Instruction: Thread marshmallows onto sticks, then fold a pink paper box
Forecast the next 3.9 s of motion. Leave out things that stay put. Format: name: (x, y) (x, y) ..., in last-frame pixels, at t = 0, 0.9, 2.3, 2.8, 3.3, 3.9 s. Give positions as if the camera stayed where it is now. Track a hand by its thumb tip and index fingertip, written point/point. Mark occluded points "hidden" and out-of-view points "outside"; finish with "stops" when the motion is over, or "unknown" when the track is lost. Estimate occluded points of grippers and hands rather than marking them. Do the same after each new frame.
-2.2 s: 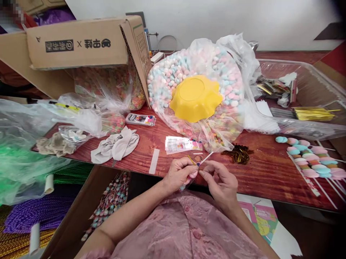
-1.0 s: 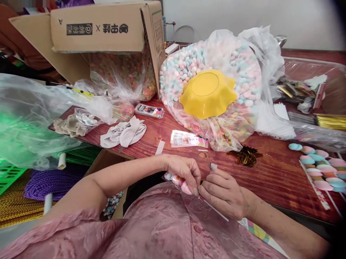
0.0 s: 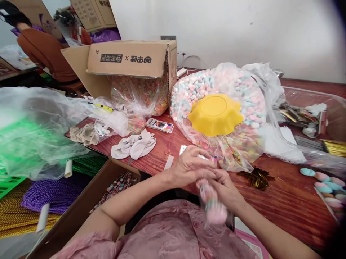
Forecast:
wrapped marshmallow skewer: (211, 201) (140, 189) hidden hidden hidden hidden
pastel marshmallow skewer: hidden hidden hidden outside (274, 176) (224, 177)
left hand: (212, 170)/(212, 164) (146, 186)/(150, 192) (202, 155)/(199, 158) (197, 155)/(196, 158) (197, 156)/(196, 159) (199, 166)/(198, 169)
right hand: (202, 175)/(204, 183) (183, 183)/(181, 181) outside outside (317, 198)/(308, 194) (261, 196)/(250, 191)

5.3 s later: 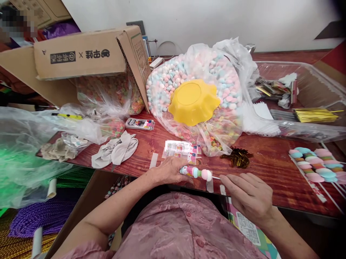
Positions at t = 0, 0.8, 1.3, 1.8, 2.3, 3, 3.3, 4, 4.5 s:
pastel marshmallow skewer: (196, 173) (192, 177) (193, 174) (193, 178) (192, 180) (195, 175) (193, 177) (187, 181) (180, 166)
clear printed candy sleeve: (180, 171) (186, 177) (189, 174) (189, 178) (189, 179) (188, 172) (192, 175) (187, 180) (180, 166)
left hand: (192, 183)/(193, 169) (200, 194)/(201, 178) (194, 182)/(194, 174) (196, 197)/(193, 184) (204, 203)/(194, 187) (190, 174)/(189, 171) (193, 178)/(193, 173) (204, 181)/(203, 175) (185, 152)/(182, 157)
right hand: (232, 184)/(220, 180) (224, 184)/(211, 182) (227, 176)/(219, 180) (222, 174)/(216, 176) (220, 180)/(213, 188) (226, 180)/(220, 185) (217, 180)/(215, 187) (204, 169)/(206, 178) (202, 152)/(208, 135)

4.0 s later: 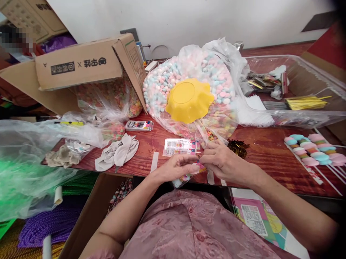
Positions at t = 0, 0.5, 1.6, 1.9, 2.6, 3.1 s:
pastel marshmallow skewer: (188, 173) (180, 160) (176, 174) (173, 187) (174, 179) (181, 180)
clear printed candy sleeve: (188, 173) (180, 160) (176, 174) (173, 187) (174, 179) (181, 180)
left hand: (203, 172)/(202, 168) (184, 146)/(181, 152) (183, 156)/(186, 163) (189, 177)/(186, 183) (182, 173)/(179, 181) (187, 181)/(187, 187)
right hand: (202, 161)/(205, 169) (199, 145)/(203, 129) (191, 154)/(185, 150) (192, 173)/(186, 173) (188, 173)/(180, 166) (190, 177)/(192, 183)

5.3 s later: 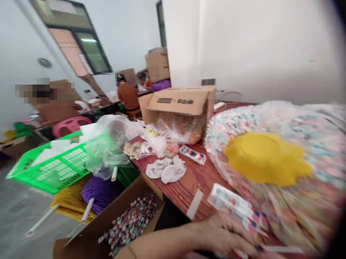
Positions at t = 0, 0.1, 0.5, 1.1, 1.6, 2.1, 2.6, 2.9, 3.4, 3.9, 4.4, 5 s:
pastel marshmallow skewer: (241, 248) (236, 239) (226, 219) (226, 226) (230, 228) (221, 257) (216, 252) (227, 223) (247, 212) (226, 239) (233, 220) hidden
clear printed candy sleeve: (241, 248) (236, 239) (226, 219) (226, 226) (230, 228) (221, 257) (216, 252) (227, 223) (246, 214) (226, 237) (233, 220) hidden
gold twist tie: hidden (252, 239) (232, 209) (231, 210) (245, 221) hidden hidden hidden (235, 233) hidden hidden hidden
left hand: (256, 257)/(255, 253) (256, 244)/(253, 246) (241, 222)/(236, 232) (242, 221)/(235, 230) (253, 236)/(246, 246) outside outside (236, 235)/(226, 222) (242, 212)/(241, 216) (230, 206)/(235, 200) (237, 232)/(246, 220) (160, 230)/(156, 231)

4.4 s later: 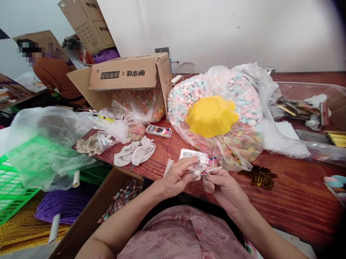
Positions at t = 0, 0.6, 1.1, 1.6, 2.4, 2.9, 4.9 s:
left hand: (197, 178)/(202, 167) (141, 207)/(137, 210) (205, 218)/(203, 220) (211, 220)/(205, 219) (237, 232)/(232, 233) (235, 226)/(228, 230) unknown
right hand: (203, 175)/(207, 182) (208, 196)/(205, 199) outside outside outside (297, 254)/(310, 257) unknown

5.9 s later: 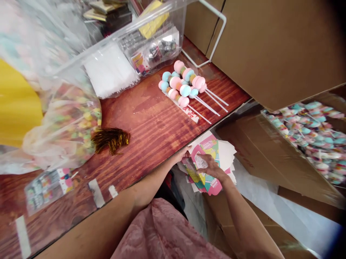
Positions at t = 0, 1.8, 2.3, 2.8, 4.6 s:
flat pink paper box: (204, 165) (208, 177) (232, 184) hidden hidden
left hand: (194, 145)/(193, 148) (191, 181)/(194, 182) (151, 226)/(176, 220) outside unknown

